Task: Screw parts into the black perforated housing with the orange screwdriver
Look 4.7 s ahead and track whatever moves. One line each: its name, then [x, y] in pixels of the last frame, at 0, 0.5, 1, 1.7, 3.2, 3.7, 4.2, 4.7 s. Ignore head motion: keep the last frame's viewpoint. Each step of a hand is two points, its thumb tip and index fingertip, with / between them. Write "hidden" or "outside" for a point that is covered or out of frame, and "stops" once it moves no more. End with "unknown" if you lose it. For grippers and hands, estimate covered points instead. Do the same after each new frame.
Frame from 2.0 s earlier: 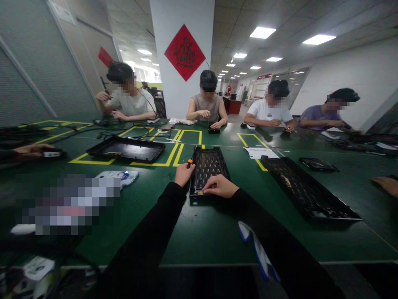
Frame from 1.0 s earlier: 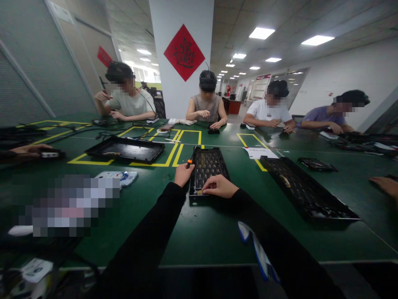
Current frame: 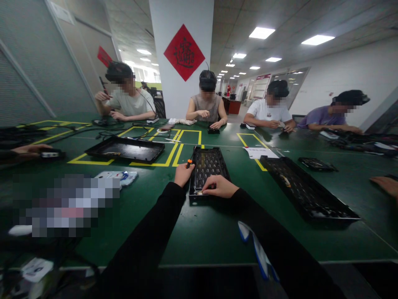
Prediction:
orange and black screwdriver: [188, 165] [188, 165] [189, 165] [188, 165] [188, 165] [188, 166] [188, 165] [197, 166]
left hand: [194, 165]/[190, 172] [194, 165]/[189, 172] [194, 165]/[190, 172] [194, 165]/[190, 173] [194, 165]/[191, 172] [194, 165]/[191, 172] [193, 164]/[191, 170] [198, 168]/[194, 160]
right hand: [205, 194]/[203, 192] [205, 194]/[204, 191] [205, 194]/[204, 191] [205, 194]/[204, 192] [198, 190]/[196, 189] [197, 191]/[196, 190] [197, 178]/[194, 173] [203, 167]/[201, 163]

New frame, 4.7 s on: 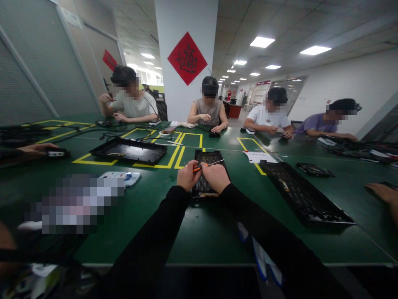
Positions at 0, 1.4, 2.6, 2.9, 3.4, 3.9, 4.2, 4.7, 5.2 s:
orange and black screwdriver: [199, 169] [213, 168] [214, 169] [212, 168] [212, 168] [213, 166] [212, 166] [214, 168] [215, 168]
left hand: [200, 171]/[196, 163] [196, 172]/[193, 170] [196, 172]/[193, 170] [196, 171]/[193, 170] [196, 171]/[193, 170] [195, 166]/[193, 171] stops
right hand: [205, 170]/[203, 166] [212, 172]/[209, 164] [210, 173]/[208, 166] [209, 174]/[212, 165] [211, 172]/[208, 166] [213, 172]/[209, 166] [210, 173]/[208, 165] [208, 176]/[211, 167] [212, 172]/[211, 168]

